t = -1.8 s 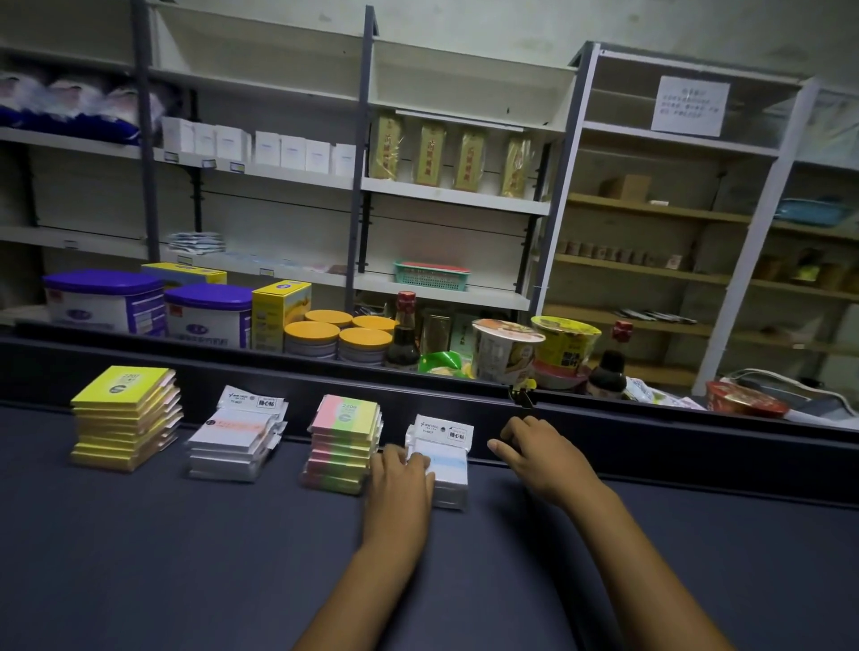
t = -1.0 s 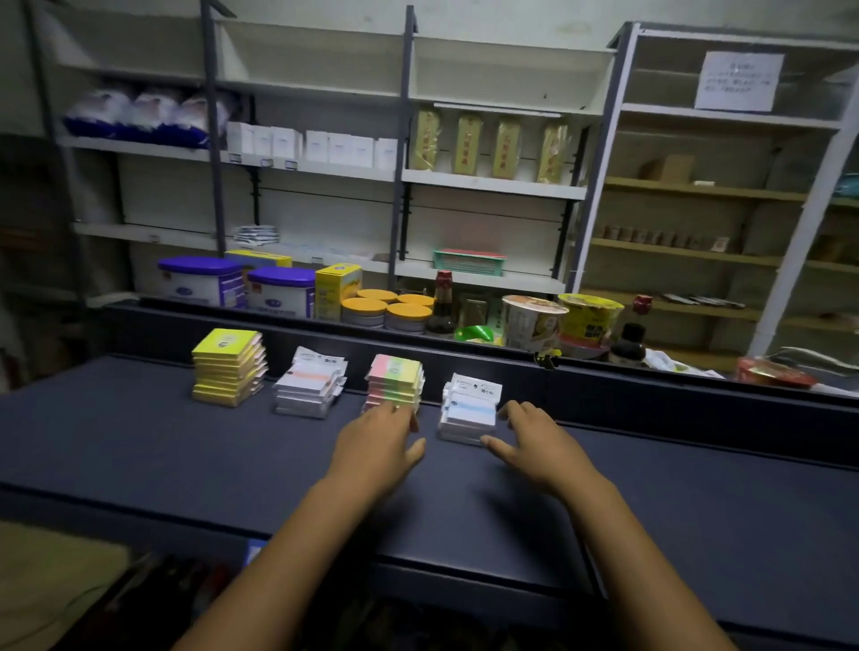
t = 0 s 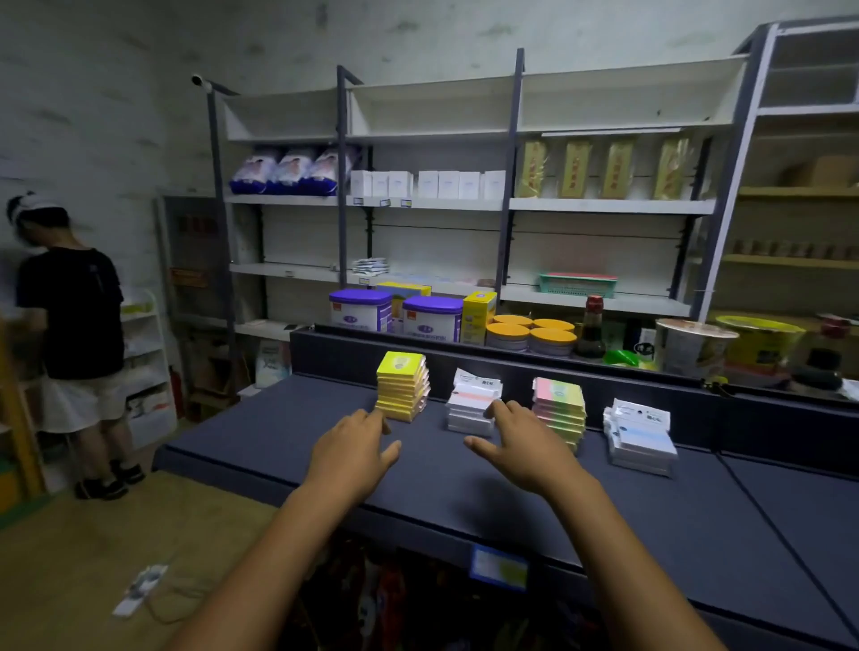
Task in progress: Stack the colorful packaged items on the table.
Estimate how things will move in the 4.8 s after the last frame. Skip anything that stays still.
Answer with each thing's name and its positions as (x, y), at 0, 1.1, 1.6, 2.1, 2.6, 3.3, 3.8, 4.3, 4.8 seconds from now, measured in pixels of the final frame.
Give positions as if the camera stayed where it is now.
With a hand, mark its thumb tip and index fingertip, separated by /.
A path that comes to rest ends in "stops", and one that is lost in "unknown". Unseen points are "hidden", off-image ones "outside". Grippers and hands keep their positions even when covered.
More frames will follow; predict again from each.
left hand: (401, 433)/(388, 420) (372, 366)/(364, 371) (388, 360)/(383, 382) (381, 374)/(385, 368) (378, 392)/(389, 362) (386, 391)/(395, 364) (388, 390)/(393, 363) (384, 397)/(399, 370) (376, 391)/(384, 344)
right hand: (465, 434)/(486, 412) (400, 375)/(420, 365) (395, 359)/(418, 386) (384, 374)/(420, 368) (390, 406)/(415, 366) (379, 396)/(393, 364) (384, 394)/(399, 360) (385, 400)/(392, 361) (370, 398)/(408, 374)

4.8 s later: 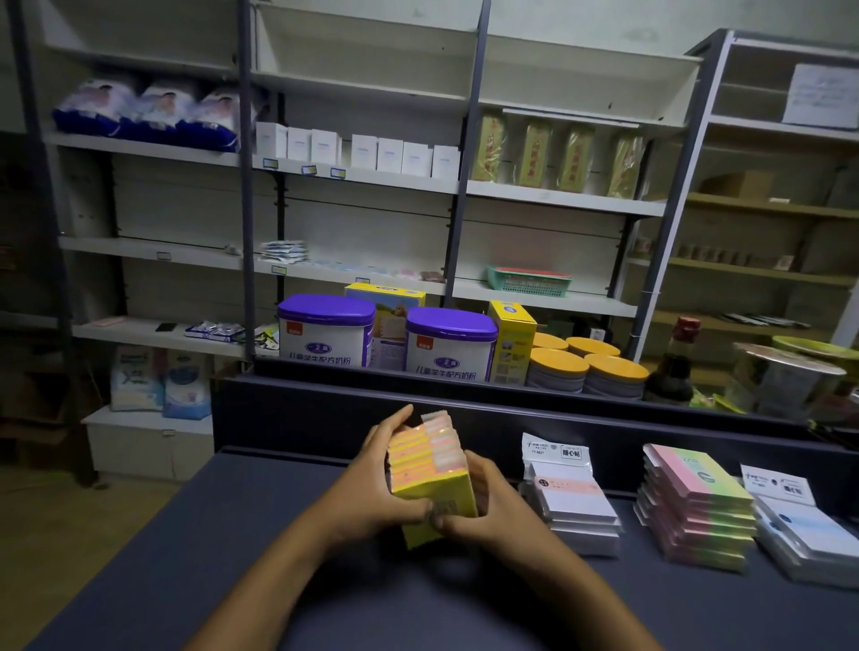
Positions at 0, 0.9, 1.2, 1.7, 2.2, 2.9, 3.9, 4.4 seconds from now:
stack of yellow sticky note packs: (431, 479) (442, 479) (445, 472) (446, 480) (439, 456) (437, 487) (439, 473) (436, 473)
left hand: (433, 512)/(417, 407) (444, 515)/(412, 432) (443, 509)/(420, 430) (440, 527)/(425, 441) (438, 493)/(418, 425) (430, 530)/(437, 466) (432, 453)/(421, 499) (429, 440)/(413, 492)
right hand: (424, 529)/(452, 453) (433, 524)/(447, 439) (434, 518)/(451, 434) (435, 528)/(452, 450) (439, 505)/(469, 437) (445, 538)/(450, 456) (454, 464)/(455, 504) (448, 447)/(449, 481)

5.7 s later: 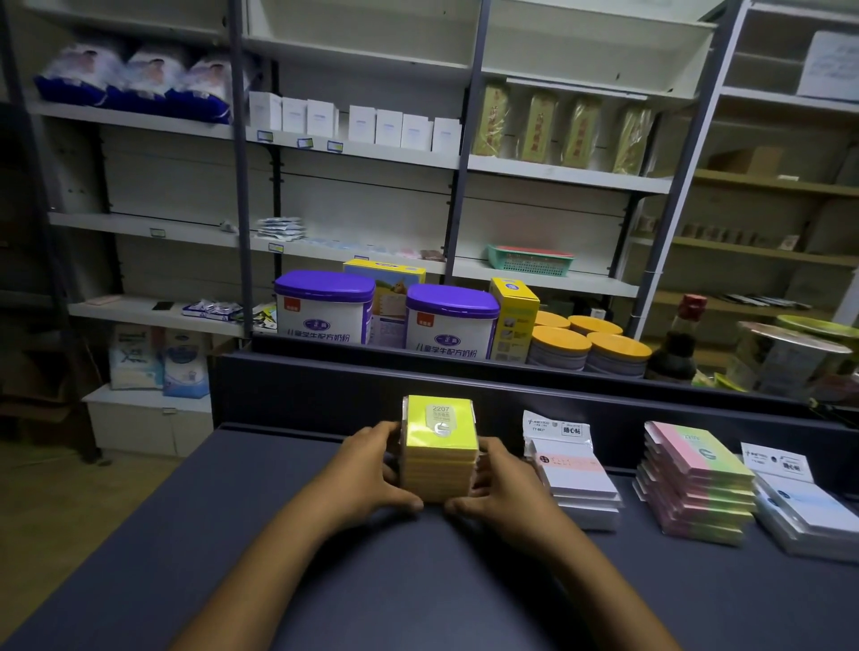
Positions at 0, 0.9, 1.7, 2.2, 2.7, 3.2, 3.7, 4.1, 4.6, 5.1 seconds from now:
stack of yellow sticky note packs: (439, 448) (413, 441) stops
stack of white packs with pink stripe: (572, 472) (572, 472) (581, 453) (577, 458) (578, 452) (576, 448) (611, 415) (592, 442) (587, 470) (591, 469)
left hand: (420, 507)/(409, 423) (523, 404)/(519, 413) (578, 469)/(543, 445) (565, 488)/(547, 451) (557, 483)/(551, 442) (554, 480)/(543, 448) (596, 456)/(554, 401) (564, 448)/(546, 406) (574, 488)/(550, 433) (573, 487)/(564, 431)
right hand: (450, 507)/(463, 444) (553, 443)/(566, 415) (588, 474)/(598, 436) (591, 495)/(574, 451) (597, 487)/(577, 446) (592, 486)/(580, 445) (600, 468)/(601, 425) (599, 474)/(614, 416) (591, 494)/(594, 448) (593, 495)/(593, 447)

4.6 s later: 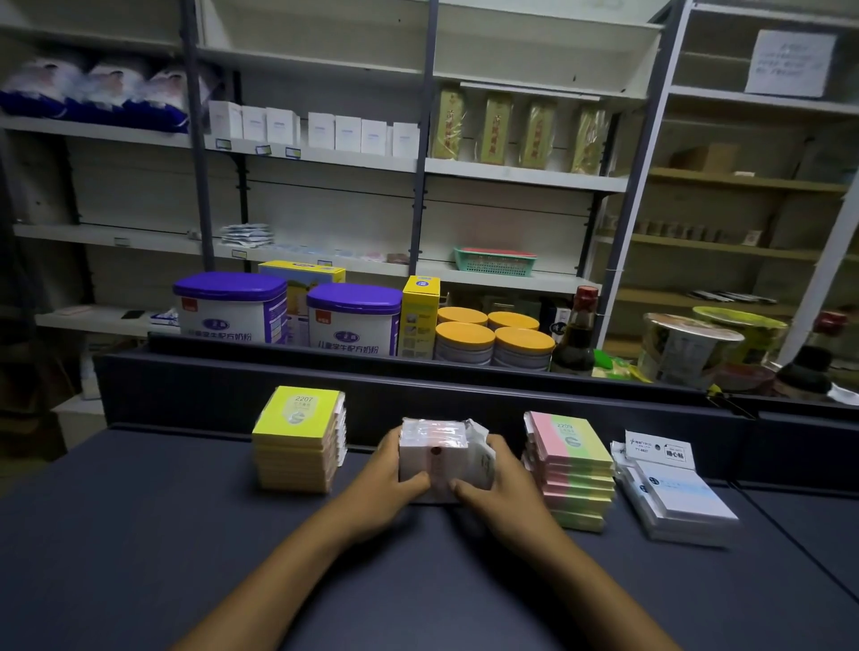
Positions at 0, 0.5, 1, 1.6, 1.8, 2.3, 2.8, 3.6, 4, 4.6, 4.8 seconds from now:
stack of white packs with pink stripe: (444, 460) (446, 458) (448, 453) (446, 419) (437, 451) (440, 450) (441, 450) (431, 459) stops
left hand: (433, 478)/(425, 425) (430, 477)/(430, 423) (427, 469)/(436, 421) (428, 472)/(415, 416) (421, 481)/(419, 432) (419, 482)/(425, 443) (420, 483)/(420, 446) (421, 451)/(398, 489) (425, 476)/(415, 436) (416, 504)/(409, 463) (408, 500)/(399, 475)
right hand: (454, 484)/(462, 439) (456, 485)/(462, 438) (459, 478)/(467, 430) (460, 470)/(464, 423) (455, 486)/(456, 440) (455, 484)/(444, 444) (457, 482)/(445, 446) (452, 456)/(455, 492) (441, 486)/(452, 440) (449, 507)/(453, 442) (447, 500)/(443, 441)

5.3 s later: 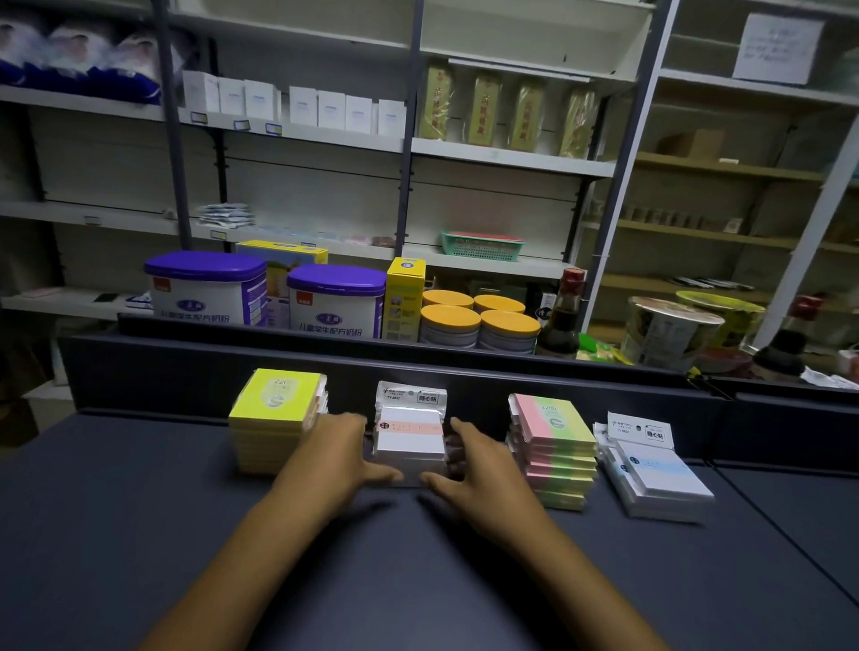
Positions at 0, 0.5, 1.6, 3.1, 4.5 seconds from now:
left hand: (403, 476)/(374, 435) (490, 425)/(482, 419) (543, 489)/(514, 409) (549, 479)/(544, 425) (554, 475)/(510, 403)
right hand: (422, 472)/(440, 415) (587, 403)/(586, 396) (563, 493)/(557, 411) (545, 483)/(550, 415) (551, 477)/(557, 407)

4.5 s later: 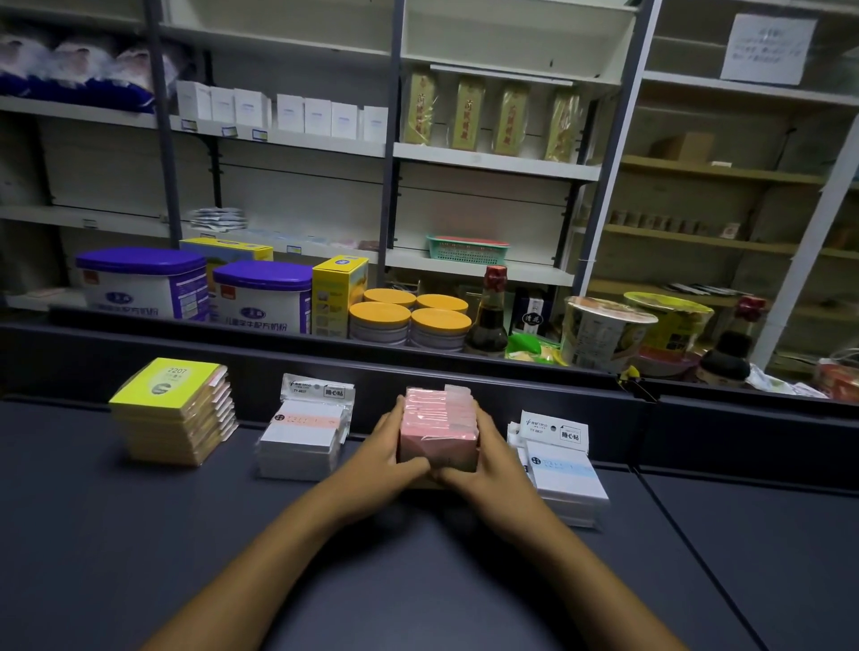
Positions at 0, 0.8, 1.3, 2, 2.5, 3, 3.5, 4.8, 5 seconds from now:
stack of pink-green sticky note packs: (439, 435) (441, 439) (437, 414) (445, 415) (435, 447) (435, 445) (435, 414) (438, 445) (438, 445)
left hand: (429, 471)/(413, 399) (428, 475)/(434, 405) (429, 450)/(418, 393) (423, 460)/(419, 397) (425, 494)/(430, 430) (437, 487)/(441, 440) (431, 426)/(424, 432) (428, 398)/(382, 419) (432, 396)/(418, 392)
right hand: (429, 473)/(442, 402) (430, 474)/(445, 408) (431, 447)/(475, 382) (455, 461)/(470, 409) (441, 494)/(445, 426) (438, 491)/(433, 425) (451, 435)/(442, 423) (467, 408)/(484, 411) (497, 401)/(517, 384)

